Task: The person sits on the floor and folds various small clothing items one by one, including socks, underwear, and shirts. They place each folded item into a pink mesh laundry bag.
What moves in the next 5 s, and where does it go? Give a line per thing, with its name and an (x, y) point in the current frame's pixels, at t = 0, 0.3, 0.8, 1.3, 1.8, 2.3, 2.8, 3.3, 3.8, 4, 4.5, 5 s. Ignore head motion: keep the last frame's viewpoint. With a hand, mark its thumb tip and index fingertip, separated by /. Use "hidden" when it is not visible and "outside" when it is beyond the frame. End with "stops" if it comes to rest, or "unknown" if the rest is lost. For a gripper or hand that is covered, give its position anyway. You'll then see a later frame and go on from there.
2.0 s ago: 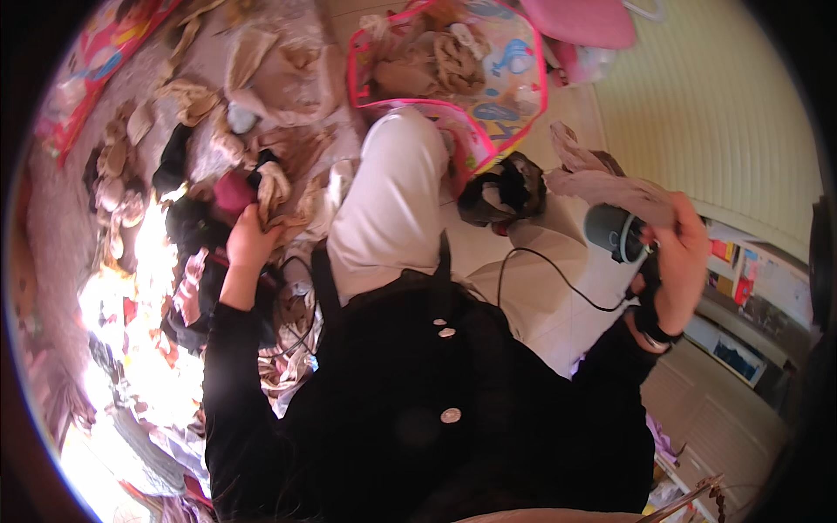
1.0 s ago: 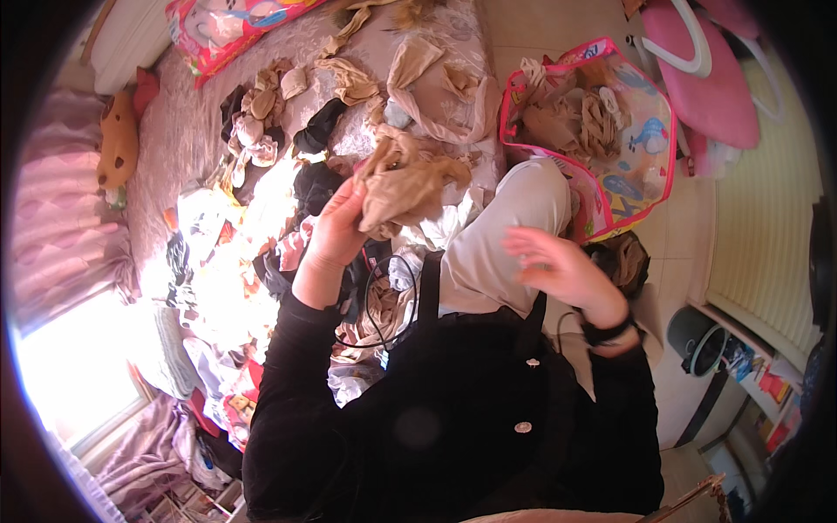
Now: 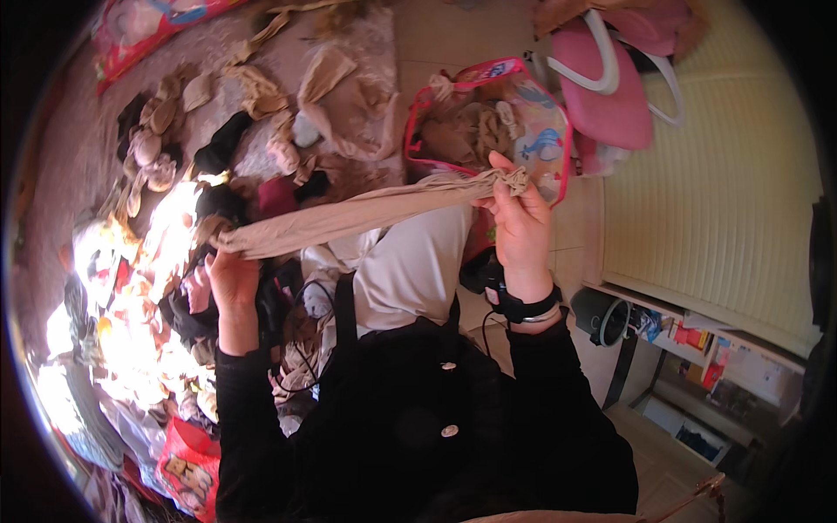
long tan stocking: (366, 213) (383, 216) (438, 242) (450, 331) (530, 306) (525, 260) (525, 260) hidden hidden hidden hidden hidden
short sheer brown sock: hidden hidden hidden (343, 178) (343, 178) (312, 196) (308, 147) (351, 210) (430, 261) (423, 241) (485, 264) (498, 262)
short sheer beige sock: hidden hidden (356, 205) (356, 205) (356, 205) (356, 205) (356, 205) (338, 186) (320, 168) (307, 169) (468, 245) (504, 253)
left hand: (223, 241)/(224, 220) (204, 243)/(209, 228) (180, 253)/(186, 238) (306, 329)/(324, 318) (356, 247)/(359, 230) (288, 204)/(292, 193) (308, 136)/(304, 137) (353, 238)/(350, 231) (315, 170)/(319, 169) (291, 161)/(323, 149) (440, 275)/(454, 251) (418, 282)/(435, 263)
right hand: (504, 182)/(499, 157) (556, 185)/(543, 168) (647, 210)/(635, 193) (671, 248)/(667, 234) (537, 304)/(536, 278) (549, 275)/(569, 263) (410, 247)/(409, 230) (373, 197)/(359, 204) (426, 235)/(417, 222) (423, 227)/(423, 175) (479, 247)/(471, 241) (504, 259)/(517, 253)

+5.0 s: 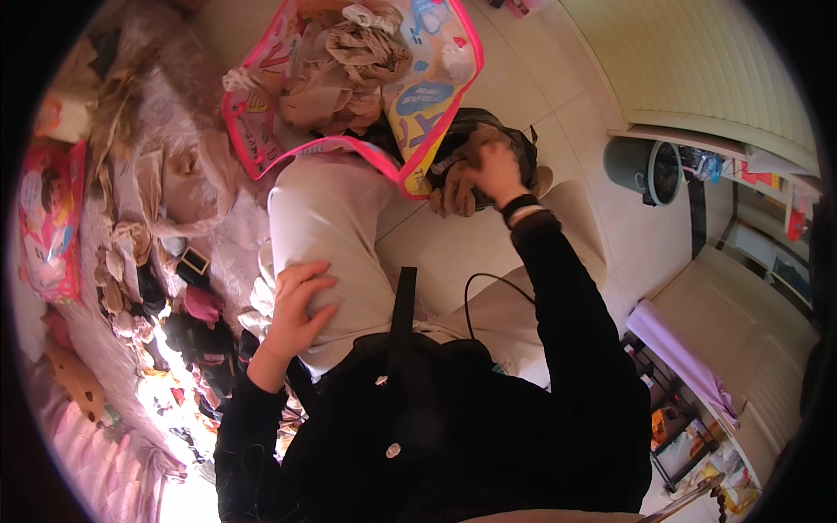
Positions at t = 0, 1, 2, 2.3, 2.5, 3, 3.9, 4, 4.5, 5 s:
white sock: (262, 294) hidden (213, 288) (211, 286) (267, 309) (250, 320) stops
light pink ankle sock: (210, 390) (210, 390) (210, 390) (210, 390) (210, 390) (174, 381) (198, 366) (208, 371) (205, 391) (147, 406)
light pink ankle sock: (200, 373) (200, 373) (200, 373) (200, 373) (200, 373) (204, 377) (209, 383) (214, 375) (211, 374) (176, 370)
left hand: (329, 308)/(329, 282) (350, 305)/(345, 287) (205, 341)/(204, 332) (201, 350)/(197, 340) (252, 363)/(243, 351) (178, 389)/(171, 372) (206, 392)/(196, 382) (216, 385)/(211, 378) (212, 377)/(207, 367) (170, 377)/(172, 358)
right hand: (472, 172)/(485, 156) (473, 133)/(469, 134) (230, 267)/(231, 265) (190, 198)/(185, 189) (207, 262)/(200, 253) (220, 374)/(191, 348) (199, 333)/(191, 341) (208, 338)/(200, 349) (209, 361)/(203, 378) (182, 412)/(173, 409)

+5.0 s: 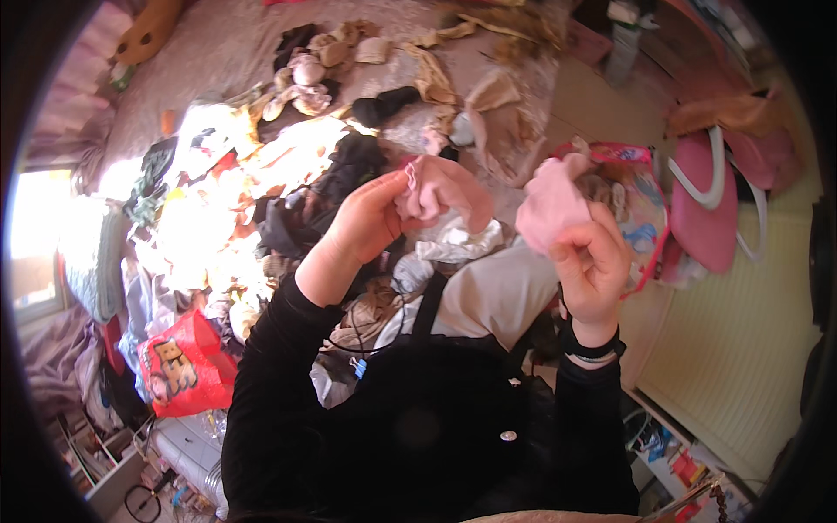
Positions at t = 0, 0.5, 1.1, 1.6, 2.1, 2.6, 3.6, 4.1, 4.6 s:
light pink ankle sock: (552, 205) (506, 230) (520, 237) (498, 261) (460, 225) stops
light pink ankle sock: (442, 190) (485, 243) (523, 250) (508, 275) (437, 229) stops
magenta ribbed pair of socks: (414, 175) (414, 175) (414, 175) (421, 174) (489, 199) (519, 235) (531, 234) (575, 287) (537, 247)
left hand: (400, 173)/(426, 175) (477, 209)/(513, 208) (514, 251)/(533, 256) (417, 182)/(426, 164) (472, 215)/(475, 201) (497, 208)/(504, 202) (474, 190)/(487, 181) (551, 297)/(580, 244) (489, 229)/(497, 238)
right hand: (551, 248)/(564, 243) (562, 247)/(583, 229) (520, 274)/(538, 241) (512, 292)/(515, 269) (491, 225)/(507, 197) (552, 229)/(541, 216) (586, 282)/(580, 252) (593, 294)/(572, 264) (595, 274)/(586, 270)

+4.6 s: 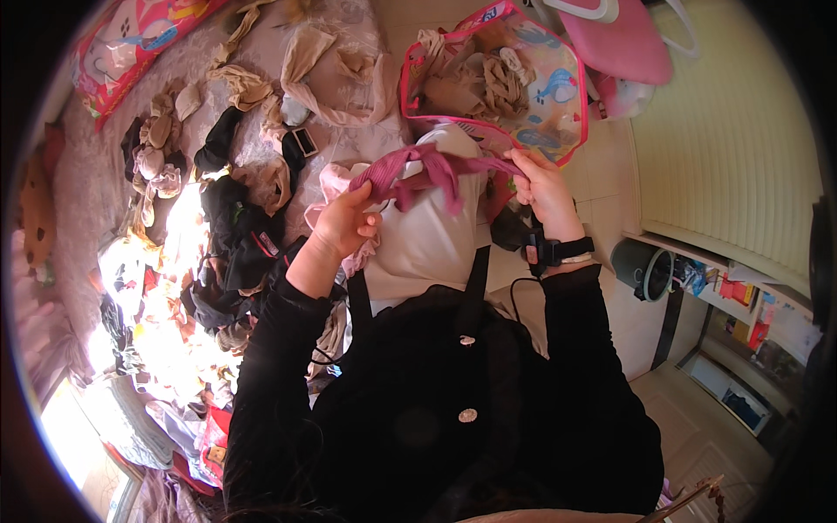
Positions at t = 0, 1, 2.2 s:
magenta ribbed pair of socks: (425, 170) (605, 211) hidden
black sock with red stripe: (251, 258) (251, 258) (228, 227)
left hand: (369, 183)/(385, 185) (387, 219)/(389, 190) (240, 244)/(238, 231)
right hand: (511, 156)/(500, 158) (622, 239)/(627, 210) (391, 231)/(370, 187)

